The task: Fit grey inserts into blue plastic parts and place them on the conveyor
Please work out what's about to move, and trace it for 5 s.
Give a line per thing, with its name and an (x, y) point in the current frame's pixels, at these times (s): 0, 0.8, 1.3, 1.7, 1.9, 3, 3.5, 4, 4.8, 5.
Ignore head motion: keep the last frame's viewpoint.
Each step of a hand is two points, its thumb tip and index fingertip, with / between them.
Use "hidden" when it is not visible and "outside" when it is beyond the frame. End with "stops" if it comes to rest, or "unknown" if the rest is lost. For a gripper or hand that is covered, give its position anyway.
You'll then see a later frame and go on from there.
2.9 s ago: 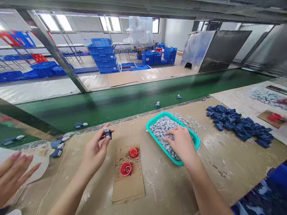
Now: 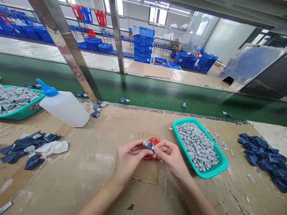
blue plastic part with grey tip: (149, 146) (139, 105) (140, 101) (140, 101) (140, 101) (140, 101) (140, 101) (140, 101) (140, 101) hidden
blue plastic part with grey tip: (184, 106) (184, 106) (184, 106) (174, 99) (173, 99) (132, 142) (138, 147) (144, 152) (159, 100) (160, 99)
small grey insert: hidden hidden hidden (173, 137) (167, 139) (155, 141) (149, 148) (148, 153) hidden hidden
left hand: (151, 151)/(150, 142) (147, 109)/(144, 94) (170, 101)/(168, 97) (167, 102)/(166, 98) (172, 101)/(171, 97) (141, 148)/(136, 140) (147, 154)/(141, 148) (151, 160)/(146, 153) (145, 105)/(145, 101) (158, 99)/(158, 97)
right hand: (155, 147)/(157, 151) (193, 133)/(194, 130) (196, 131)/(194, 130) (176, 143)/(173, 141) (169, 141)/(167, 141) (156, 142)/(157, 143) (151, 149)/(151, 151) (148, 156)/(152, 153) (190, 136)/(188, 138) (196, 132)/(193, 129)

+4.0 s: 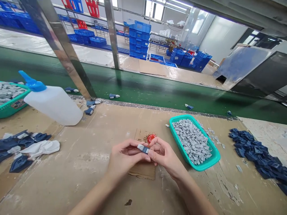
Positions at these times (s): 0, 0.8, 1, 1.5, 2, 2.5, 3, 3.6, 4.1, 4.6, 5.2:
blue plastic part with grey tip: (143, 149) (159, 97) (159, 95) (160, 93) hidden hidden hidden hidden hidden hidden hidden
blue plastic part with grey tip: (189, 107) (189, 107) (189, 107) (179, 101) (122, 115) (128, 125) (140, 134) (148, 142) (141, 143) (142, 147) (124, 128)
small grey insert: hidden hidden hidden hidden (163, 136) (154, 137) (155, 137) (152, 142) (153, 144) (160, 148) (141, 132)
left hand: (149, 157)/(144, 150) (142, 103)/(142, 98) (155, 97)/(155, 94) (176, 102)/(174, 101) (120, 115)/(117, 111) (129, 127)/(126, 118) (140, 136)/(138, 130) (147, 143)/(148, 138) (148, 143)/(149, 137) (151, 148)/(155, 146) (144, 134)/(137, 119)
right hand: (146, 152)/(150, 150) (186, 132)/(184, 134) (192, 128)/(189, 126) (192, 127)/(191, 130) (164, 134)/(164, 136) (154, 136)/(156, 139) (156, 136)/(157, 139) (152, 142)/(156, 144) (158, 142)/(155, 143) (164, 147)/(162, 147) (185, 135)/(183, 132)

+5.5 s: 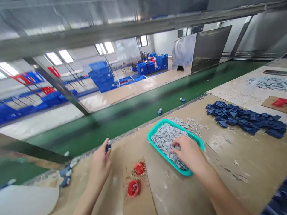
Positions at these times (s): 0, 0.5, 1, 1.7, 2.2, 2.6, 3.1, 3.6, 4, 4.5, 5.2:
blue plastic part with grey tip: (108, 146) (108, 134) (108, 134) (108, 134) (108, 134) (108, 134) (108, 134) (108, 134) (108, 134) (108, 134) hidden
blue plastic part with grey tip: (160, 111) (160, 111) (130, 119) (96, 202) (92, 204) (100, 207) (102, 208) (102, 209) (99, 211) outside outside
small grey insert: hidden hidden (152, 158) (136, 172) (137, 172) (133, 183) (132, 189) (132, 190) (140, 179) (139, 171) (132, 184)
left hand: (110, 151)/(108, 140) (145, 114)/(140, 107) (134, 123)/(132, 118) (119, 196)/(113, 186) (120, 193)/(115, 186) (128, 194)/(123, 187) (131, 195)/(126, 187) (133, 195)/(127, 188) (134, 195)/(126, 189) (121, 191)/(115, 187) (127, 192)/(121, 188)
right hand: (173, 150)/(173, 147) (172, 142)/(166, 142) (153, 158)/(151, 158) (136, 173)/(141, 173) (135, 173)/(141, 174) (133, 182)/(138, 184) (132, 188)/(137, 188) (131, 191)/(137, 192) (139, 178)/(144, 181) (137, 170)/(143, 172) (132, 183)/(138, 183)

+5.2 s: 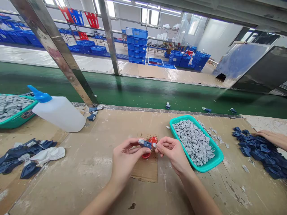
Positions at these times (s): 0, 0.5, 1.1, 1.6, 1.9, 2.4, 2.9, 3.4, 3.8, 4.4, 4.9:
white squeeze bottle with blue nozzle: (59, 113) (59, 113) (59, 113) (59, 113) (59, 113) (95, 112) (127, 116) (132, 118) (132, 117) (130, 117) (98, 110)
blue plastic part with grey tip: (145, 143) (156, 147) (164, 93) (154, 94) stops
blue plastic part with grey tip: (168, 105) (168, 105) (168, 105) (155, 103) (147, 108) stops
small grey insert: (154, 145) (152, 151) hidden hidden hidden hidden hidden hidden hidden hidden hidden
small grey insert: hidden hidden hidden hidden hidden hidden hidden hidden hidden (177, 136) (159, 138)
left hand: (149, 148)/(143, 142) (153, 155)/(151, 149) (147, 102)/(146, 96) (154, 107)/(154, 105) (118, 110)/(108, 97) (100, 116)/(89, 103) (127, 123)/(139, 120) (131, 125)/(144, 123) (129, 125)/(143, 120) (127, 123)/(138, 115) (108, 117)/(78, 105)
right hand: (156, 144)/(158, 147) (152, 151)/(156, 149) (192, 140)/(191, 134) (194, 136)/(189, 135) (189, 138)/(188, 137) (189, 138)/(187, 136) (192, 136)/(188, 133) (188, 137)/(186, 133) (189, 137)/(186, 132) (180, 138)/(175, 134) (161, 139)/(160, 141)

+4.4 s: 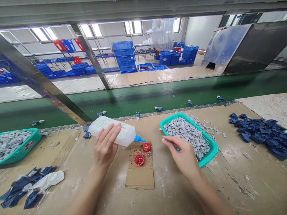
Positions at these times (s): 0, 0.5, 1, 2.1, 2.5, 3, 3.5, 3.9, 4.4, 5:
white squeeze bottle with blue nozzle: (113, 131) (86, 130) (76, 132) stops
blue plastic part with grey tip: (138, 115) (138, 115) (138, 115) (144, 143) (148, 147) (140, 127) (120, 119) (104, 114) stops
blue plastic part with grey tip: (158, 109) (158, 109) (158, 109) (158, 109) (158, 109) (158, 109) (158, 109) (124, 110) (121, 141) (133, 148)
small grey insert: (163, 140) (148, 145) (148, 146) (150, 145) (152, 149) (140, 130) hidden hidden hidden hidden
left hand: (115, 137)/(120, 128) (98, 134)/(67, 130) (91, 137)/(53, 134) (145, 143)/(144, 140) (148, 148)/(149, 143) (140, 130)/(134, 115) (121, 109)/(117, 106) (127, 111)/(125, 108) (124, 144)/(119, 137) (132, 150)/(127, 145)
right hand: (166, 141)/(162, 138) (149, 145)/(150, 147) (149, 145)/(149, 147) (152, 146)/(152, 147) (152, 148)/(156, 146) (171, 134)/(168, 133) (176, 137)/(174, 138) (166, 139)/(162, 136) (147, 145)/(149, 146) (147, 144)/(148, 147)

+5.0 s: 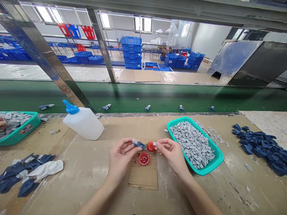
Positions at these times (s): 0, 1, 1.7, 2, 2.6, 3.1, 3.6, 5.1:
blue plastic part with grey tip: (139, 145) (141, 126) (134, 109) stops
blue plastic part with grey tip: (148, 107) (148, 107) (133, 105) (139, 116) (136, 137) (146, 145) (152, 148) (142, 106)
blue plastic part with grey tip: (181, 108) (181, 108) (181, 108) (181, 108) (181, 108) (181, 108) (181, 108) (142, 114)
small grey insert: (154, 144) (145, 129) hidden hidden hidden hidden hidden hidden
small grey insert: hidden hidden hidden hidden (153, 145) (154, 146) (154, 152) hidden
left hand: (141, 147)/(135, 141) (145, 130)/(144, 122) (135, 106)/(133, 102) (138, 117)/(137, 113) (139, 140)/(134, 133) (149, 149)/(143, 142) (154, 155)/(152, 147) (140, 118)/(141, 112)
right hand: (157, 143)/(157, 145) (180, 137)/(179, 135) (184, 136)/(179, 131) (174, 142)/(166, 142) (154, 144)/(155, 148) (156, 145)/(157, 148) (153, 151)/(155, 149) (159, 145)/(157, 146)

